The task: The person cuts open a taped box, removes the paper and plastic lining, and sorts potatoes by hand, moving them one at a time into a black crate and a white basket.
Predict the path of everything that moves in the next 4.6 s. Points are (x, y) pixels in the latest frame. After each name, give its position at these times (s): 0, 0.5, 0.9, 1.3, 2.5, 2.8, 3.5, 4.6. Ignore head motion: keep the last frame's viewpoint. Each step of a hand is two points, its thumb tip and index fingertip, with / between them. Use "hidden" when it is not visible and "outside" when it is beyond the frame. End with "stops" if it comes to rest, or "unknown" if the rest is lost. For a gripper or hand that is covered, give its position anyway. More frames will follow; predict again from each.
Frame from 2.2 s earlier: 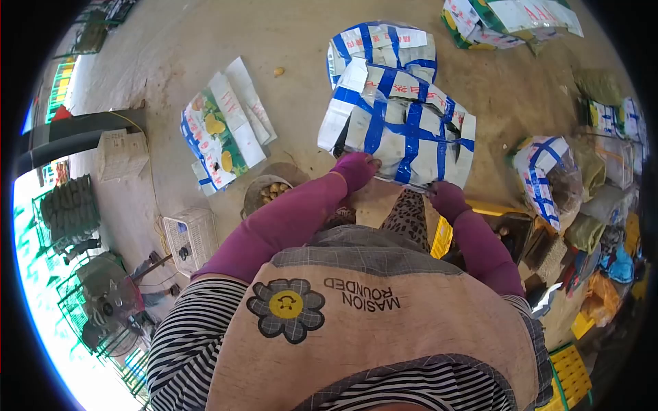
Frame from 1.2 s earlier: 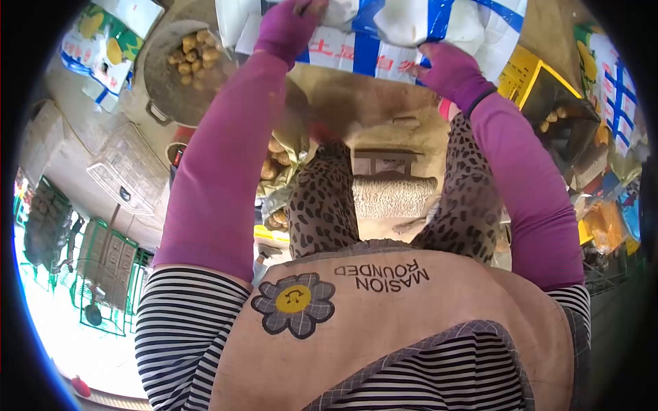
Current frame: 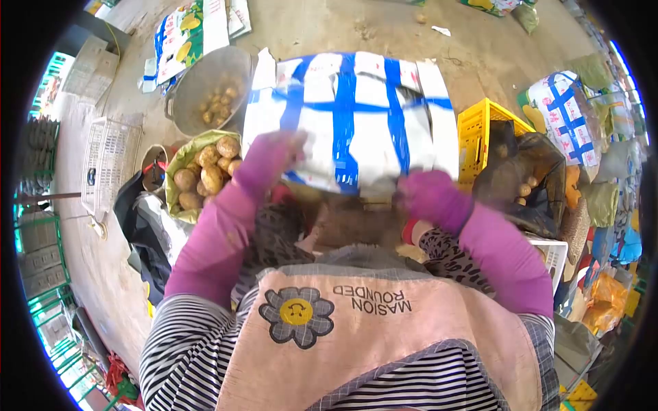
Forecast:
small knife: hidden hidden hidden hidden (291, 171) (396, 165) (352, 175) (494, 116)
left hand: (307, 139)/(307, 143) (311, 157)/(308, 139) (313, 152)/(311, 144) (304, 142)/(295, 119) (259, 178)/(255, 167) (267, 178)/(265, 161) (268, 178)/(262, 174) (268, 173)/(260, 172)
right hand: (402, 197)/(406, 189) (385, 239)/(381, 235) (378, 217)/(376, 212) (375, 228)/(369, 220) (305, 181)/(312, 170) (412, 171)/(408, 153) (366, 188)/(368, 175) (509, 151)/(494, 143)

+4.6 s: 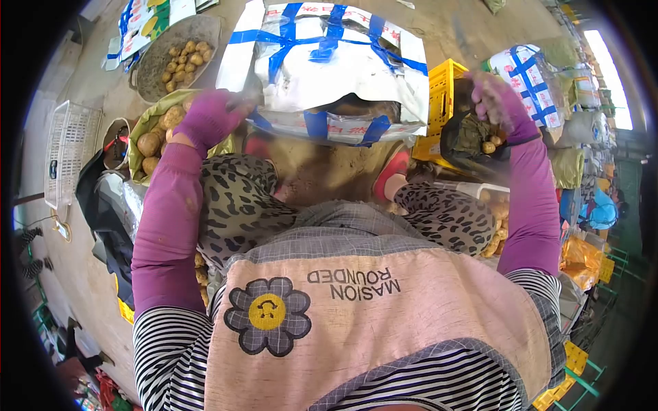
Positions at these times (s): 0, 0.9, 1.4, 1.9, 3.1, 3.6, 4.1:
white paper lining with blue tape: (329, 64) (341, 68) (331, 69) (319, 61) (325, 81) (322, 71) (329, 78)
small knife: (466, 51) (403, 57) (389, 36) (372, 28) hidden hidden hidden
left hand: (247, 106)/(237, 108) (312, 86)/(333, 70) (295, 96)/(319, 73) (291, 154)/(321, 130) (290, 70)/(303, 48) (288, 70)/(303, 45) (310, 56)/(333, 36)
right hand: (483, 77)/(467, 76) (425, 80)/(427, 81) (410, 47)/(409, 48) (383, 42)/(382, 41) (322, 39)/(326, 36) (344, 44)/(346, 36) (325, 32)/(328, 34)

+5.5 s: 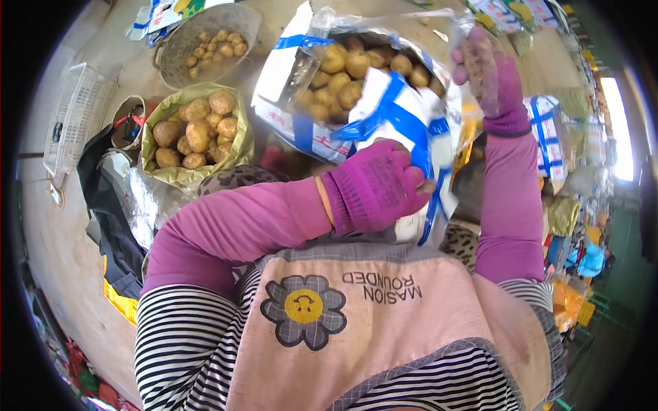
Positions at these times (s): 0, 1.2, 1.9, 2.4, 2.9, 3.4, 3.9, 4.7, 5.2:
cardboard potato box with blue tape: (360, 90) (360, 90) (360, 90) (360, 90) (359, 100) (360, 106) (349, 110) (345, 112) (339, 118)
white paper lining with blue tape: (403, 139) (542, 278) outside hidden hidden hidden hidden hidden hidden
left hand: (401, 200)/(426, 188) (485, 277)/(503, 262) (491, 303)/(510, 309) (452, 155)/(469, 143) (304, 79)/(303, 48) (266, 60)/(269, 33) (297, 29)/(280, 3) (316, 7)/(304, 10) (275, 4)/(268, 0)
right hand: (470, 43)/(454, 37) (510, 311)/(524, 287) outside outside (503, 213)/(502, 194) (457, 114)/(462, 98) (450, 120)/(450, 118) (417, 47)/(420, 44) (425, 47)/(426, 38)

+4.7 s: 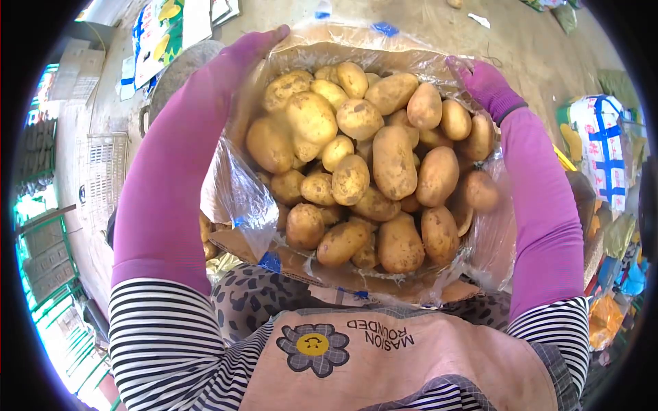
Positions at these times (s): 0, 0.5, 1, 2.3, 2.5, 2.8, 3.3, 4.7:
cardboard potato box with blue tape: (365, 164) (351, 190) (363, 200) (375, 168) stops
large oblong potato: hidden hidden (330, 278) (418, 277) (459, 331) (472, 343) (483, 329) (539, 193)
left hand: (284, 33)/(276, 37) (207, 71)/(202, 62) (265, 271)/(277, 242) (420, 276)/(425, 244) (438, 335)/(461, 301) (453, 338)/(470, 308) (465, 318)/(489, 292) (561, 201)/(569, 184)
right hand: (452, 65)/(456, 55) (464, 79)/(463, 56) (362, 336)/(344, 314) (492, 309)/(503, 281) (477, 337)/(483, 298) (471, 351)/(502, 330) (493, 342)/(512, 309) (537, 187)/(535, 190)

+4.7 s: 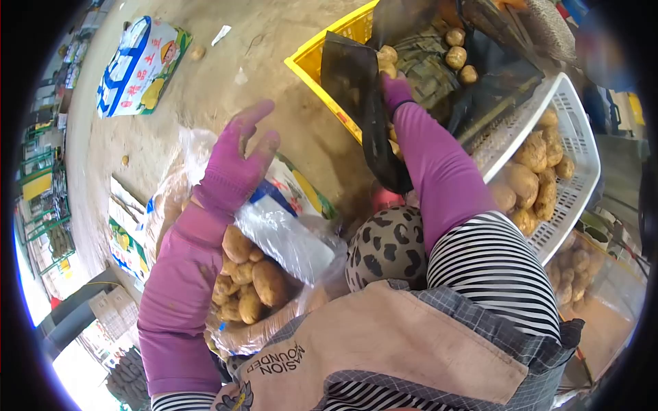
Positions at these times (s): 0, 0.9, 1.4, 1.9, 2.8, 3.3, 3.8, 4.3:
cardboard potato box with blue tape: (247, 247) (247, 247) (247, 247) (240, 253) (226, 267) stops
yellow crate with black mesh liner: (422, 77) (403, 74) stops
large oblong potato: (389, 70) (375, 75) (375, 75) hidden hidden hidden hidden hidden
large oblong potato: (239, 216) (239, 216) (239, 216) (239, 216) (256, 228) (320, 158) hidden hidden
oval tan potato: hidden hidden hidden (229, 241) (234, 232) (238, 225) (236, 229) (234, 260)
round yellow potato: hidden hidden hidden (203, 206) (203, 206) (203, 206) (197, 192) (185, 268)
left hand: (270, 139)/(266, 105) (285, 67)/(286, 66) (282, 92)/(276, 96) unknown
right hand: (377, 71)/(388, 70) (297, 116)/(291, 104) (307, 120)/(308, 116) unknown

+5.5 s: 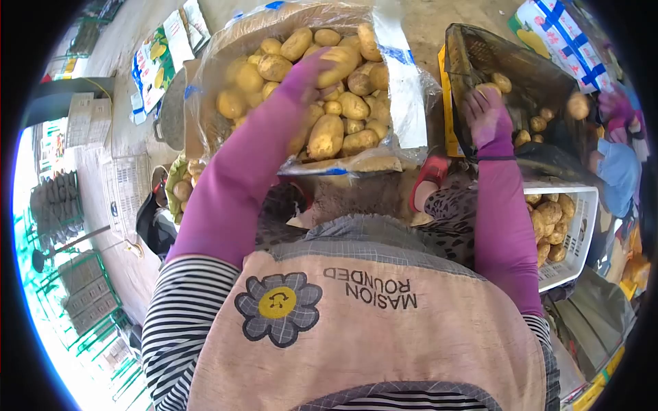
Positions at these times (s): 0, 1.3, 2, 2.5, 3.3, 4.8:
long yellow potato: (337, 65) (502, 92) hidden hidden hidden hidden
plump yellow potato: hidden (272, 66) (270, 68) (269, 70) (377, 128) hidden
left hand: (335, 66)/(333, 54) (319, 82)/(318, 73) (289, 97)/(295, 77) (264, 110)/(265, 84) (371, 123)/(364, 94) (249, 86)/(246, 76)
right hand: (491, 93)/(485, 88) (516, 100)/(501, 88) (474, 73)/(457, 70) (446, 79)/(429, 70) (387, 154)/(386, 106) (608, 231)/(638, 193)

